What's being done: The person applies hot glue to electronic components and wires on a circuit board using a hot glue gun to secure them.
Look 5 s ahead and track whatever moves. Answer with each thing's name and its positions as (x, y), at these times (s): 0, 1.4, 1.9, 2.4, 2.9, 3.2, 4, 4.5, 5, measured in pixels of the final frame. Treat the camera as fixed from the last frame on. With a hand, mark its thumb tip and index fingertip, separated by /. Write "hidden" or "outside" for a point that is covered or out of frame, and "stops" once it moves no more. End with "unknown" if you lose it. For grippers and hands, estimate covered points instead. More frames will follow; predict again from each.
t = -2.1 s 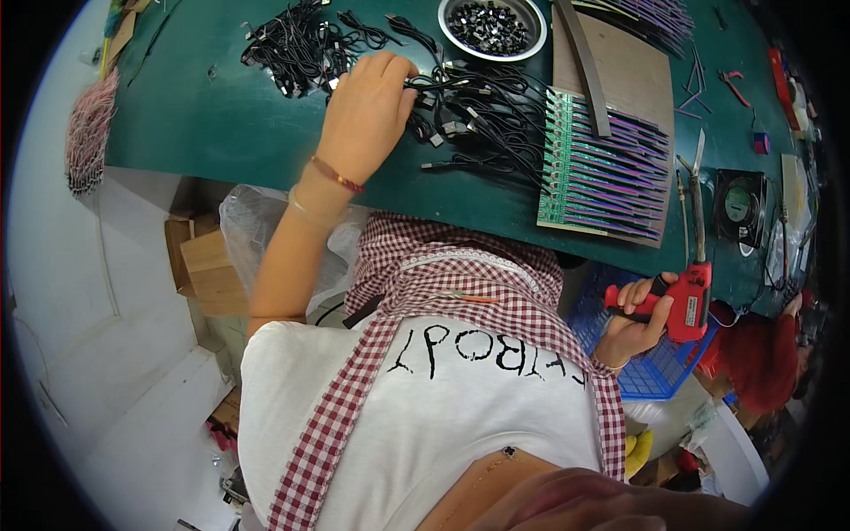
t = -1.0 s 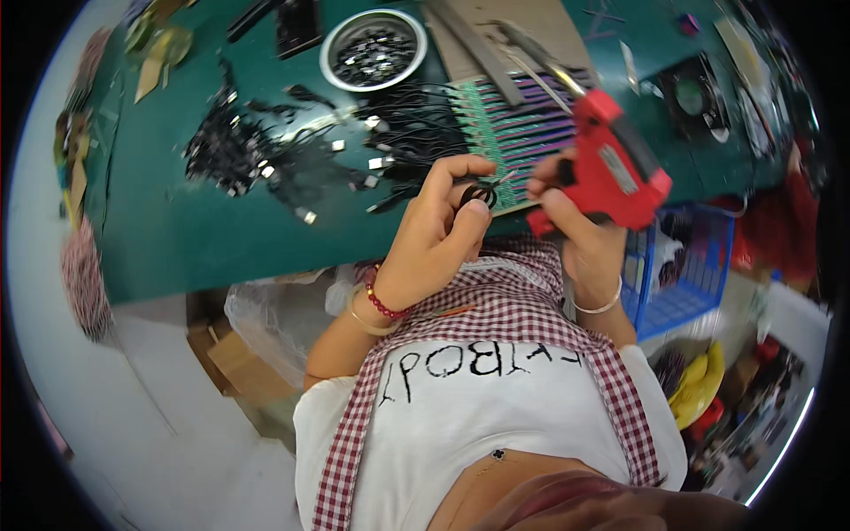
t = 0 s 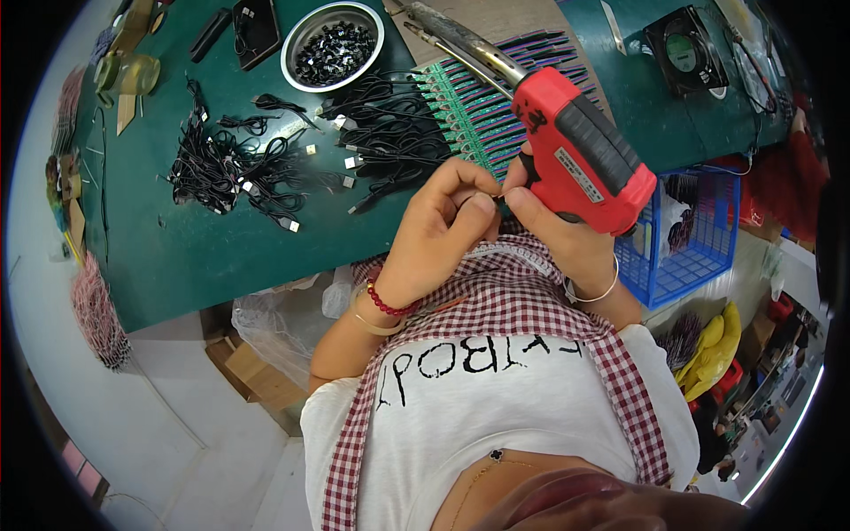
red soldering gun: (571, 143) (610, 247) (593, 259) (601, 262) (598, 260) (602, 261) (597, 263) (610, 260) (668, 217)
black USB cable: (478, 202) (449, 157) (452, 154) (453, 152) (453, 150) (454, 151) (454, 151) (455, 148) hidden
left hand: (493, 205)/(492, 201) (465, 181)/(463, 177) (465, 179)/(464, 172) (465, 177)/(463, 170) (464, 176)/(463, 170) (465, 175)/(464, 170) (466, 178)/(466, 170) (468, 175)/(467, 167) (450, 168)/(447, 157)
right hand: (514, 194)/(512, 171) (584, 270)/(580, 250) (566, 283)/(570, 271) (571, 287)/(574, 274) (568, 286)/(571, 272) (572, 284)/(573, 271) (567, 289)/(571, 277) (579, 281)/(578, 270) (645, 231)/(631, 202)

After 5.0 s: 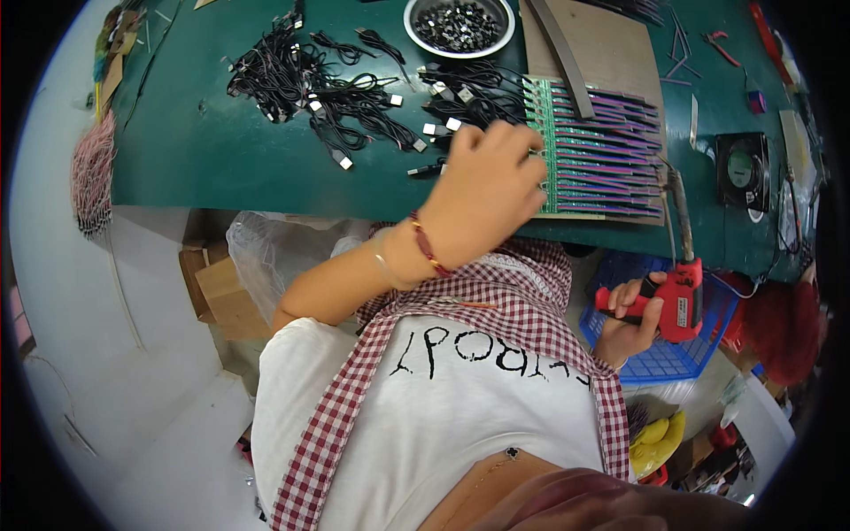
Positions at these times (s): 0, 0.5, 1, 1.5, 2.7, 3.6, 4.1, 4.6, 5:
red soldering gun: (680, 297) (690, 291) (686, 237) (627, 201) (640, 209) (605, 323) (608, 333) (606, 332) (595, 333)
black USB cable: (380, 42) (386, 53) (432, 88) (525, 199) (527, 229) (526, 176) (529, 174) stops
left hand: (524, 174)/(527, 163) (393, 59)/(394, 48) (453, 91)/(454, 86) (550, 203)/(541, 211) (548, 235)/(549, 229) (526, 202)/(531, 195) stops
right hand: (658, 302)/(654, 273) (673, 293)/(670, 264) (636, 238)/(651, 206) (567, 211)/(597, 184) (578, 230)/(599, 205) (571, 331)/(574, 324) (574, 335)/(578, 325) (572, 334)/(576, 326) (559, 336)/(567, 327)

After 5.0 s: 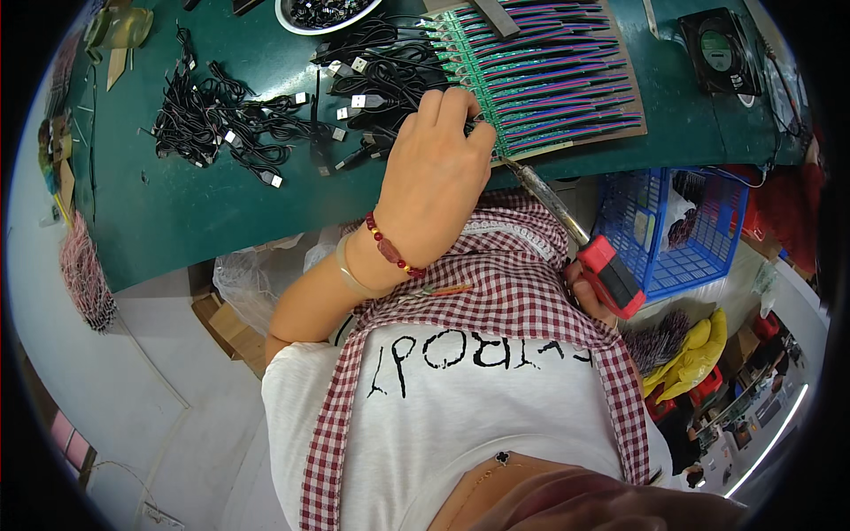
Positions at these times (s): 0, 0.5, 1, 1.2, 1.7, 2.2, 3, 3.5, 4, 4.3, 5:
red soldering gun: (606, 268) (633, 254) (623, 21) (601, 4) (602, 13) (606, 27) stops
green circuit board strip with purple wires: (525, 77) (525, 77) (525, 77) (501, 76) (486, 76) (484, 80) (478, 83) (482, 87) stops
left hand: (475, 152)/(477, 141) (473, 150)/(476, 137) (448, 37)/(432, 13) (449, 27)/(420, 9) (436, 31)/(412, 15) (440, 45)/(434, 40) (473, 97)/(436, 28) (471, 114)/(450, 46) (470, 116)/(452, 45) (464, 108)/(450, 43) (435, 45)/(408, 22)
right hand: (567, 282)/(573, 268) (602, 278)/(600, 242) (609, 38)/(575, 10) (582, 25)/(553, 6) (574, 27)/(553, 12) (581, 41)/(559, 23) (588, 45)/(565, 23) (605, 41)/(572, 17) unknown

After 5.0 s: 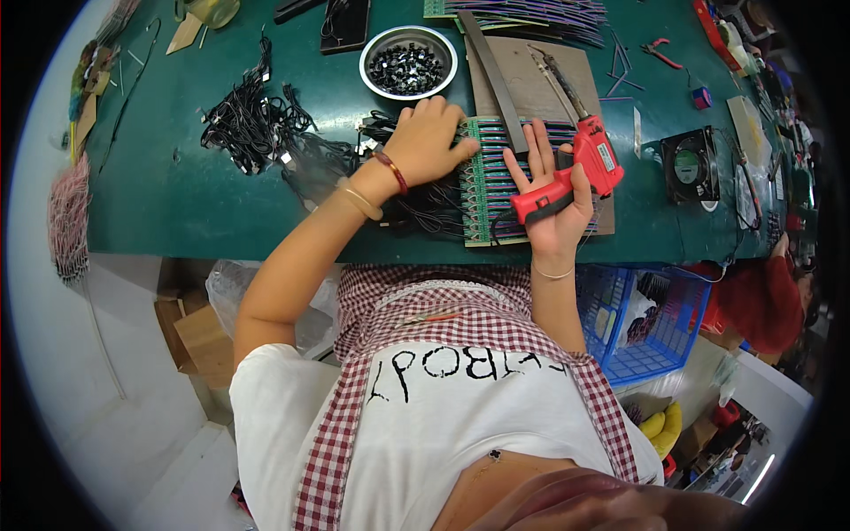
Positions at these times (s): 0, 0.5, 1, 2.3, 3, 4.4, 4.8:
red soldering gun: (596, 154) (602, 148) (606, 158) (633, 196) (606, 142) (655, 188) (597, 181)
green circuit board strip with purple wires: (502, 179) (478, 173) (168, 211) (132, 161) stops
small black electronic component: hidden hidden hidden hidden hidden (418, 66) (542, 204)
left hand: (473, 139)/(457, 115) (461, 121)/(442, 112) (135, 180)/(143, 179) (131, 202)/(122, 198) (495, 156)/(471, 163) (414, 64)/(408, 62) (533, 197)/(529, 192)
right hand: (580, 164)/(571, 149) (579, 156)/(570, 141) (586, 168)/(581, 150) (612, 203)/(608, 187) (588, 158)/(578, 138) (643, 208)/(634, 184) (546, 207)/(564, 177)

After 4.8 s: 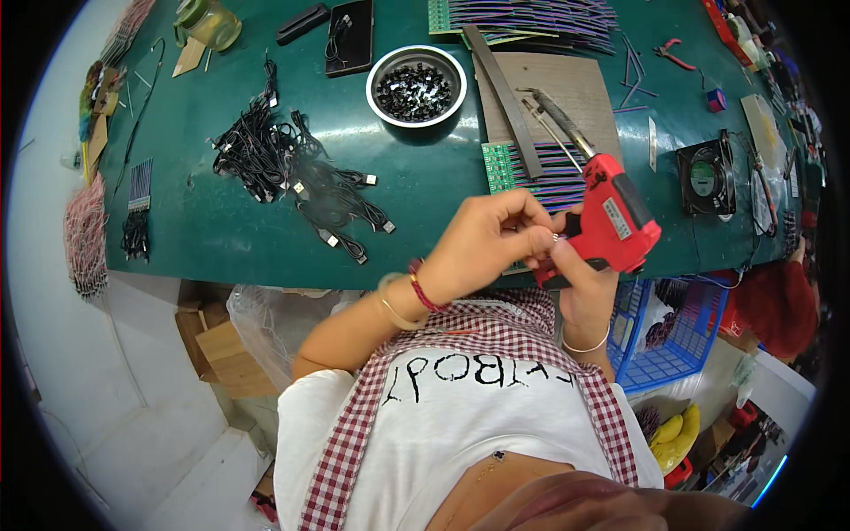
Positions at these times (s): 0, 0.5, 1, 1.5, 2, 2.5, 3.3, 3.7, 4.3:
red soldering gun: (612, 212) (609, 225) (628, 227) (644, 214) (571, 214) (562, 230) (605, 235) (593, 230) (592, 230)
small black electronic component: (555, 238) (542, 254) (535, 253) (529, 251) (523, 249) (519, 272) (483, 158) stops
left hand: (546, 233)/(542, 226) (536, 254)/(528, 246) (372, 34)/(368, 30) (345, 142)/(327, 129) (519, 252)/(512, 250) (511, 270)/(505, 272) (480, 158)/(473, 165) stops
right hand: (560, 241)/(579, 207) (547, 253)/(569, 217) (567, 255)/(590, 219) (587, 241)/(607, 210) (530, 249)/(535, 244) (526, 265)/(532, 253) (580, 256)/(578, 238) (568, 253)/(568, 239) (567, 252)/(566, 257)

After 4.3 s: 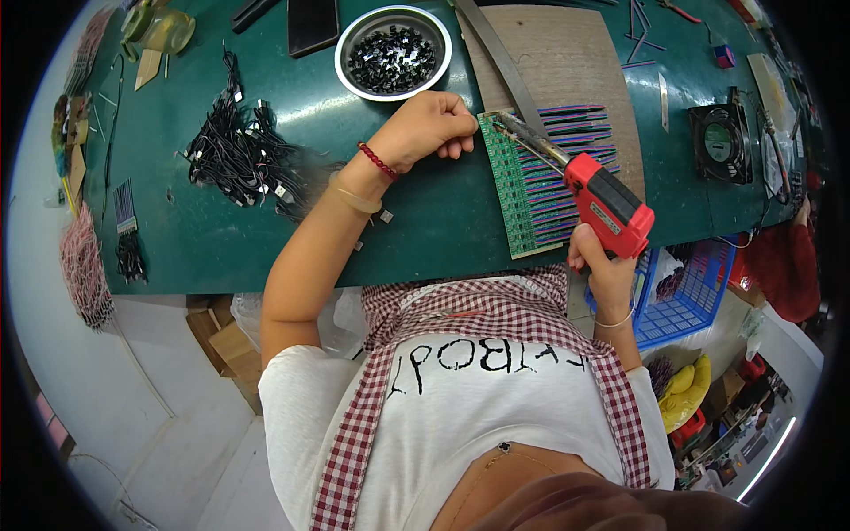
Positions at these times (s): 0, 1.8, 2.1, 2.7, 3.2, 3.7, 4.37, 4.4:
red soldering gun: (604, 202) (608, 214) (616, 212) (662, 217) (672, 217) (674, 203) (613, 201) (610, 202)
small black electronic component: hidden hidden hidden hidden hidden (431, 78) (548, 222) (550, 236)
left hand: (476, 125)/(468, 132) (478, 124)/(468, 132) (475, 127)/(466, 133) (406, 66)/(397, 61) (410, 74)/(402, 71) (431, 92)/(425, 93) (526, 226)/(543, 214) (530, 227)/(545, 215)
right hand: (579, 227)/(577, 231) (579, 235)/(582, 224) (587, 234)/(588, 213) (625, 236)/(623, 208) (649, 230)/(637, 206) (639, 221)/(634, 195) (560, 236)/(570, 205) (560, 237)/(566, 207)

